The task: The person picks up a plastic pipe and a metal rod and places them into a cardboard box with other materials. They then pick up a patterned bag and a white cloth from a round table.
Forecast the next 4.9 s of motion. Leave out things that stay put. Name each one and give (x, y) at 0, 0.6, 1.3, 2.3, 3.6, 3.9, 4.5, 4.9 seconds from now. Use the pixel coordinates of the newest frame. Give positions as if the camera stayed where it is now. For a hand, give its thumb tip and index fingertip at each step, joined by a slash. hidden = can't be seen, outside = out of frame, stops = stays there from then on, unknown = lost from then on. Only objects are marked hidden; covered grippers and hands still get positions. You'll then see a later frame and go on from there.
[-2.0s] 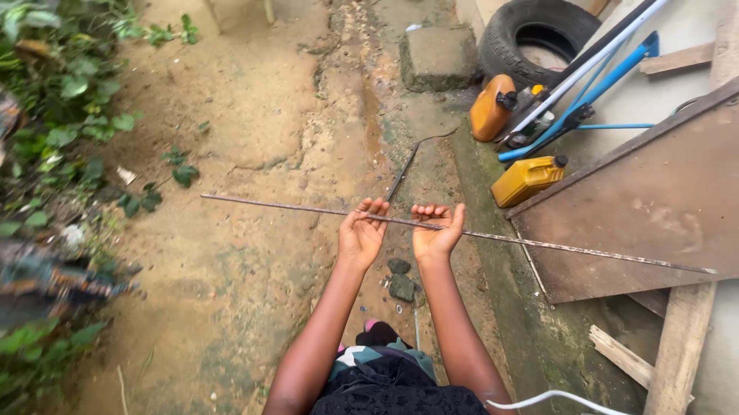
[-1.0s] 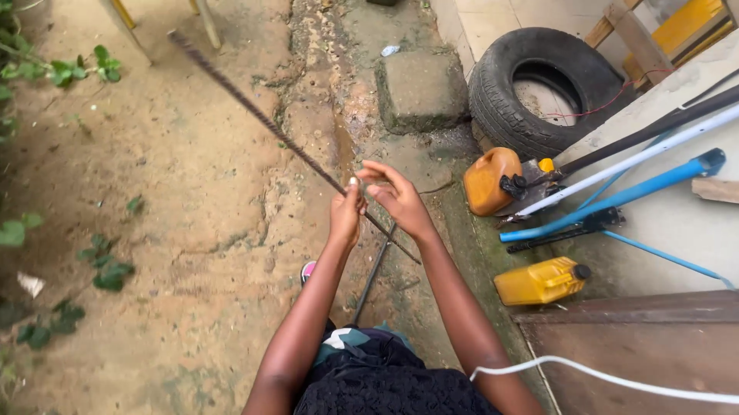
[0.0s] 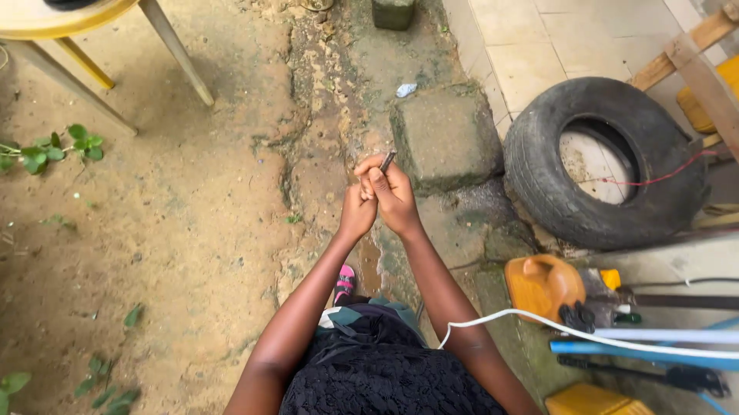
rusty metal rod: (382, 168) (391, 47) outside outside outside outside outside outside
left hand: (374, 191)/(369, 200) (401, 34)/(398, 52) outside outside outside outside outside outside
right hand: (374, 170)/(360, 174) (409, 47)/(414, 13) outside outside outside outside outside outside

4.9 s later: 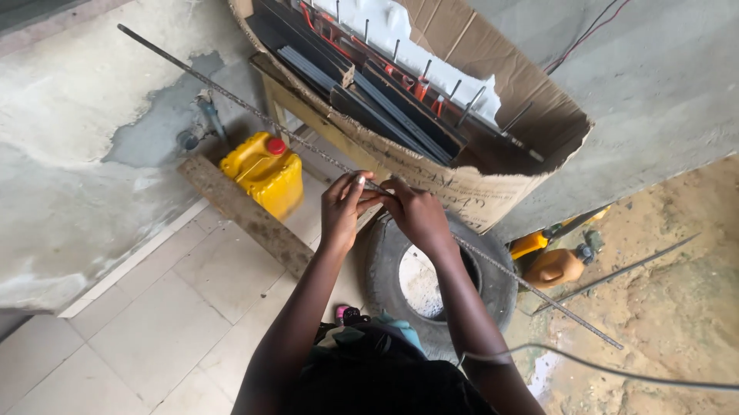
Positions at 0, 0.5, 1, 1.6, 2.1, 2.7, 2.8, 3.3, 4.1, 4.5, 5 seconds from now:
rusty metal rod: (369, 184) (349, 109) (400, 55) (420, 42) (392, 55) (368, 48) (372, 51) (367, 52) (376, 48) stops
left hand: (360, 178)/(370, 175) (351, 108)/(354, 105) (385, 86)/(389, 81) (386, 60)/(382, 59) (377, 91)/(377, 71) (376, 106)/(373, 97) (377, 105)/(376, 94) (379, 105)/(380, 90) (383, 94)/(393, 80) stops
right hand: (386, 199)/(382, 183) (379, 138)/(377, 120) (419, 85)/(420, 71) (423, 62)/(422, 57) (394, 64)/(392, 56) (390, 75)/(385, 62) (397, 86)/(392, 75) (410, 103)/(406, 90) stops

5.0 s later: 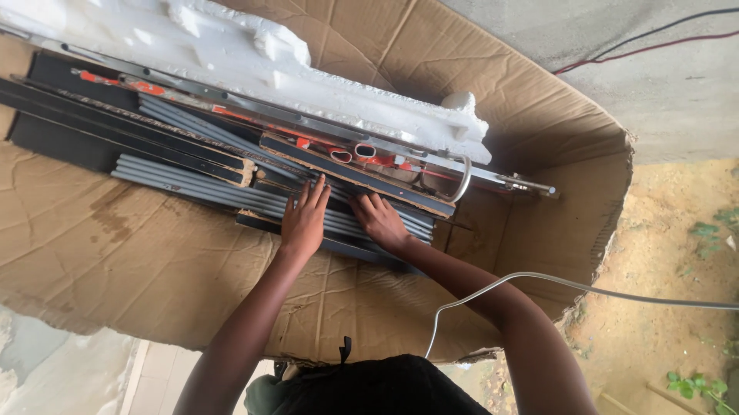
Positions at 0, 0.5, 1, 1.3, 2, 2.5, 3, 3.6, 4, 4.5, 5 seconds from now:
rusty metal rod: (270, 174) (270, 171) (272, 167) (267, 163) (265, 164) (283, 172) (285, 241) (289, 410) hidden hidden hidden
left hand: (315, 214)/(326, 185) (326, 201)/(329, 184) (326, 203)/(330, 183) (327, 204)/(329, 185) (328, 202)/(330, 187) (356, 216)/(356, 195) (378, 263)/(384, 244) outside/(458, 406) outside outside outside
right hand: (366, 217)/(354, 194) (371, 214)/(357, 200) (372, 214)/(360, 194) (371, 215)/(359, 195) (376, 215)/(356, 194) (372, 212)/(362, 200) (399, 275)/(392, 252) outside outside outside outside

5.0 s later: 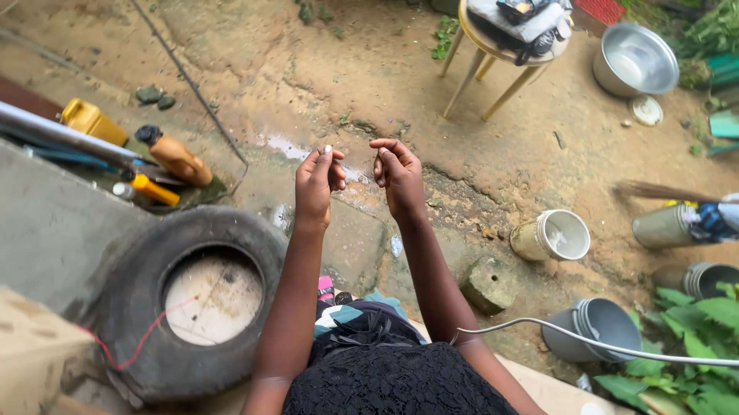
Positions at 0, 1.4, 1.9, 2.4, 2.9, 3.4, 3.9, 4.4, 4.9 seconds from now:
left hand: (326, 150)/(339, 158) (240, 8)/(253, 23) outside outside outside outside outside outside outside
right hand: (383, 150)/(374, 145) outside outside outside outside outside outside outside outside

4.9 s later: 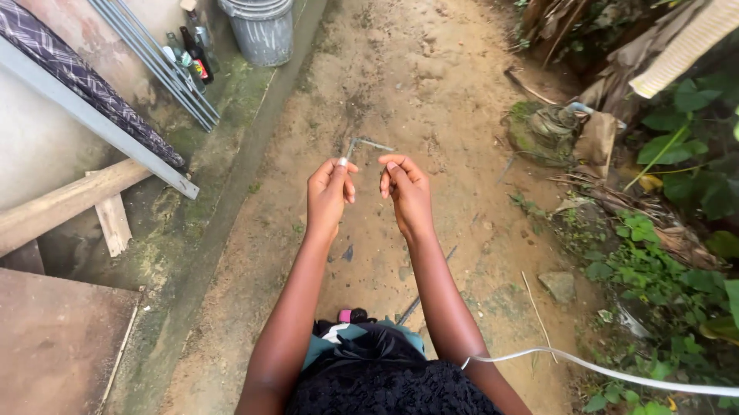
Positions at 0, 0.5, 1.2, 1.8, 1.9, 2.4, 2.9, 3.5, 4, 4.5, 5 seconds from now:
gray plastic pipe: hidden (148, 51) (148, 51) (148, 51) (148, 51) (148, 51) (153, 52) (176, 56) (179, 39) (170, 22) (175, 30)
left hand: (342, 161)/(355, 172) (329, 33)/(340, 42) outside outside outside outside outside outside outside outside outside
right hand: (392, 165)/(381, 162) (371, 29)/(362, 28) outside outside outside outside outside outside outside outside outside

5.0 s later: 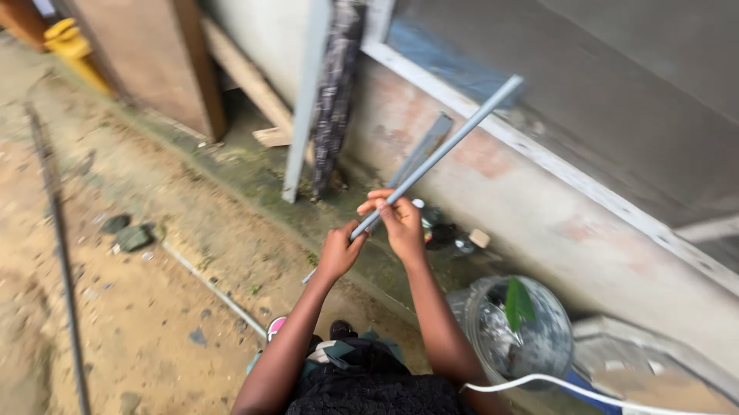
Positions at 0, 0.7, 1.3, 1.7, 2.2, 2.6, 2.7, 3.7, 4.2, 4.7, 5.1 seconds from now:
gray plastic pipe: (387, 203) (150, 203) outside outside outside outside outside outside outside outside outside
left hand: (365, 234)/(362, 234) (2, 304)/outside outside outside outside outside outside outside outside outside outside
right hand: (378, 203)/(369, 197) outside outside outside outside outside outside outside outside outside outside

